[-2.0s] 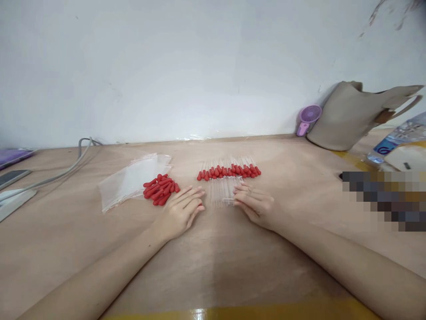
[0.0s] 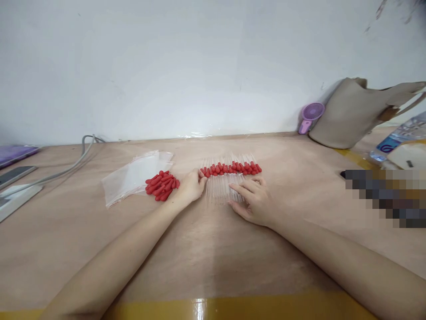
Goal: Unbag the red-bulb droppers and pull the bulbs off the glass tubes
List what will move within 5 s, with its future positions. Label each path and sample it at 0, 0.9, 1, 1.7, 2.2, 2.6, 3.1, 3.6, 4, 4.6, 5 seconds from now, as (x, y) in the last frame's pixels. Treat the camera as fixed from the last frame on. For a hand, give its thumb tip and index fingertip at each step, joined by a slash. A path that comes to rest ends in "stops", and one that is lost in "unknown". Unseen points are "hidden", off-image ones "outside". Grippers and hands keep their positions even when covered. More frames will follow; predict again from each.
red rubber bulb: (200, 173) (201, 172) (201, 171) (212, 200) (216, 205) (215, 208) (214, 211) (186, 182) (161, 179) hidden hidden
clear glass dropper tube: (203, 164) (204, 163) (204, 163) (223, 199) (220, 204) (221, 208) (222, 211) (227, 198) (230, 195) (225, 186) (222, 195)
left hand: (208, 178)/(204, 180) (202, 171)/(199, 177) (200, 171)/(198, 175) (207, 204)/(210, 198) (216, 208)/(221, 201) (216, 211)/(220, 207) (215, 213)/(217, 211) (184, 183)/(185, 183) (163, 183)/(161, 178) (201, 188)/(198, 194) (217, 181)/(218, 187)
right hand: (232, 201)/(231, 187) (234, 199)/(231, 191) (234, 199)/(231, 191) (227, 201)/(223, 196) (223, 208)/(218, 202) (225, 213)/(221, 207) (227, 214)/(222, 208) (239, 200)/(233, 194) (239, 198)/(234, 192) (235, 195)/(229, 189) (224, 206)/(217, 190)

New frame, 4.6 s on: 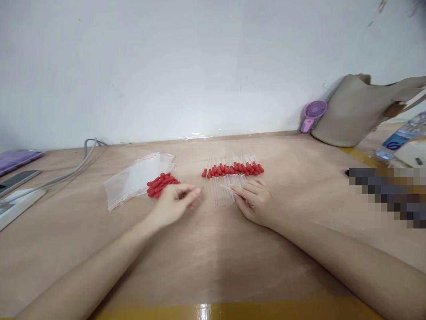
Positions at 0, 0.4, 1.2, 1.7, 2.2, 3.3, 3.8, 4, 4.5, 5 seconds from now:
clear glass dropper tube: (228, 188) (224, 197) (212, 192) (211, 191) hidden hidden hidden hidden hidden hidden
red rubber bulb: (204, 173) (204, 173) (204, 173) (205, 171) hidden (219, 203) (220, 207) (220, 210) (218, 212) (201, 202)
clear glass dropper tube: (208, 164) (208, 164) (208, 164) (208, 162) hidden (223, 202) (223, 207) (224, 210) (226, 212) (234, 198)
left hand: (203, 190)/(201, 196) (219, 182)/(220, 188) (215, 183)/(208, 187) (206, 172)/(202, 174) unknown
right hand: (238, 196)/(231, 190) (227, 208)/(219, 192) (234, 200)/(232, 190) (236, 198)/(233, 190) (237, 196)/(234, 188) (227, 208)/(221, 201) (227, 213)/(222, 208) (228, 214)/(224, 210) (231, 215)/(225, 210) (244, 204)/(233, 199)

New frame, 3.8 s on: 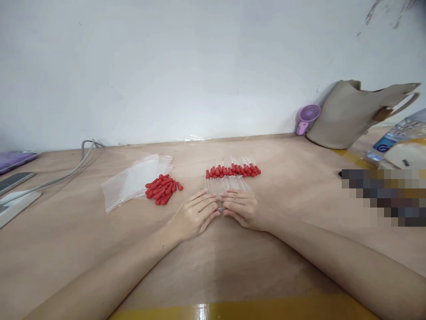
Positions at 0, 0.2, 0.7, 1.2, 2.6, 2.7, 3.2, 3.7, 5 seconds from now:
red rubber bulb: (218, 207) (218, 211) (216, 212) (199, 203) hidden hidden hidden hidden hidden
clear glass dropper tube: (220, 207) (222, 211) (223, 212) (232, 199) (224, 188) (219, 189) (205, 192) (209, 193) hidden
red rubber bulb: (208, 174) (208, 174) (208, 174) (208, 174) (208, 174) (208, 174) (208, 174) (208, 174) (204, 201)
clear glass dropper tube: hidden hidden hidden hidden (210, 164) (210, 164) (210, 164) (210, 164) (218, 201)
left hand: (218, 214)/(221, 208) (217, 215)/(220, 210) (216, 216)/(220, 211) (203, 207)/(207, 205) (191, 179)/(189, 185) (217, 192)/(215, 203) (208, 183)/(203, 185) (208, 185)/(204, 188) (201, 205)/(206, 199)
right hand: (225, 214)/(220, 209) (225, 215)/(222, 211) (228, 215)/(223, 211) (241, 205)/(231, 200) (232, 194)/(228, 192) (228, 197)/(222, 195) (230, 207)/(225, 204) (231, 204)/(226, 203) (223, 210)/(218, 193)

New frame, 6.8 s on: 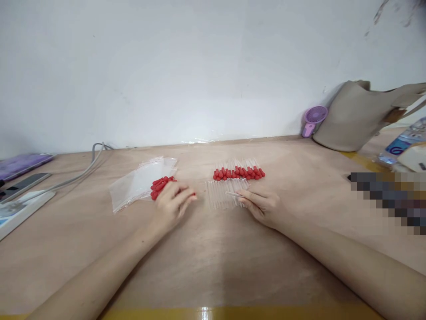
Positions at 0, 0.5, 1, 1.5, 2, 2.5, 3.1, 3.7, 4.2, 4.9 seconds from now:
red rubber bulb: (193, 195) (157, 171) hidden hidden hidden hidden hidden hidden hidden hidden
clear glass dropper tube: (234, 195) (230, 188) (228, 186) hidden hidden hidden hidden hidden hidden hidden
red rubber bulb: hidden hidden hidden (216, 174) (216, 174) (216, 177) (210, 201) (217, 207) (214, 209) (204, 195)
clear glass dropper tube: hidden hidden hidden hidden hidden (220, 169) (221, 199) (221, 206) (221, 209) (225, 192)
left hand: (194, 196)/(195, 194) (158, 175)/(157, 172) (165, 171)/(164, 172) (209, 194)/(210, 181) (208, 195)/(210, 185) (208, 191)/(212, 189) (214, 204)/(214, 200) (217, 211)/(222, 204) (214, 211)/(219, 205) (202, 196)/(204, 193)
right hand: (243, 201)/(236, 196) (239, 196)/(230, 187) (232, 189)/(228, 188) (213, 196)/(221, 196) (224, 177)/(224, 174) (222, 182)/(222, 181) (222, 205)/(219, 190) (225, 210)/(220, 206) (228, 210)/(221, 208) (230, 194)/(226, 188)

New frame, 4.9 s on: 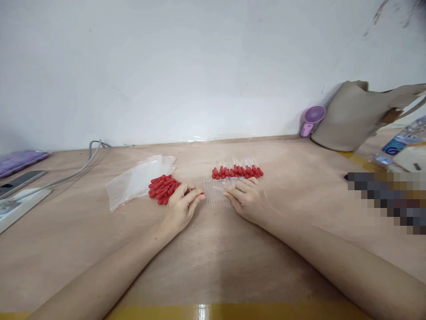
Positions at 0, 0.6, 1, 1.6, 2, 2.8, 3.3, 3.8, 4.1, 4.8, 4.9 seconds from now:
red rubber bulb: (202, 193) (158, 169) (156, 176) hidden hidden hidden hidden hidden hidden hidden hidden
red rubber bulb: (214, 173) (214, 173) (214, 173) (214, 173) (213, 169) (209, 201) (216, 206) (214, 210) (211, 211) (206, 193) (197, 182)
clear glass dropper tube: hidden hidden hidden hidden (215, 163) (221, 200) (220, 205) (219, 211) (220, 211) (227, 180) (226, 181)
left hand: (200, 195)/(203, 191) (161, 171)/(155, 169) (159, 174)/(155, 177) (203, 179)/(200, 181) (222, 167)/(212, 174) (205, 207)/(203, 205) (216, 210)/(222, 202) (213, 213)/(218, 210) (213, 214)/(217, 212) (204, 199)/(212, 191) (194, 188)/(202, 177)
right hand: (228, 192)/(225, 186) (226, 188)/(225, 192) (212, 202)/(221, 193) (229, 207)/(236, 213) (231, 203)/(238, 209) (225, 209)/(221, 191) (222, 208)/(218, 204) (223, 214)/(218, 209) (225, 214)/(220, 211) (232, 184)/(229, 182) (231, 184)/(228, 185)

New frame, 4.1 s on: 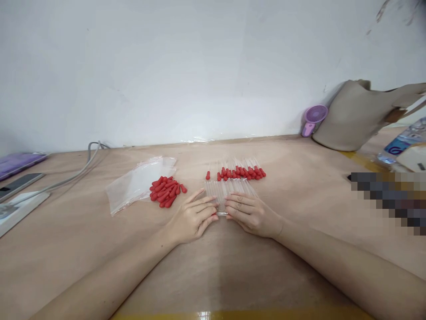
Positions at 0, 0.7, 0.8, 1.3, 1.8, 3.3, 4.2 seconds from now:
red rubber bulb: (215, 214) (209, 196) (200, 185) (158, 178) (166, 181) hidden hidden
clear glass dropper tube: (223, 214) (230, 182) (228, 183) hidden hidden hidden hidden
red rubber bulb: (208, 175) (208, 175) (208, 175) (208, 175) (208, 175) (208, 206) (220, 208)
clear glass dropper tube: (210, 165) (210, 165) (210, 165) (210, 165) (210, 165) (223, 202) (224, 207)
left hand: (216, 216)/(220, 215) (207, 202)/(215, 193) (197, 191)/(204, 179) (160, 181)/(157, 176) (169, 182)/(164, 182) (209, 208)/(203, 207) (219, 210)/(225, 204)
right hand: (229, 217)/(224, 214) (235, 186)/(231, 183) (233, 186)/(231, 187) (220, 200)/(228, 193) (224, 202)/(231, 196) (230, 208)/(224, 195) (229, 210)/(224, 206)

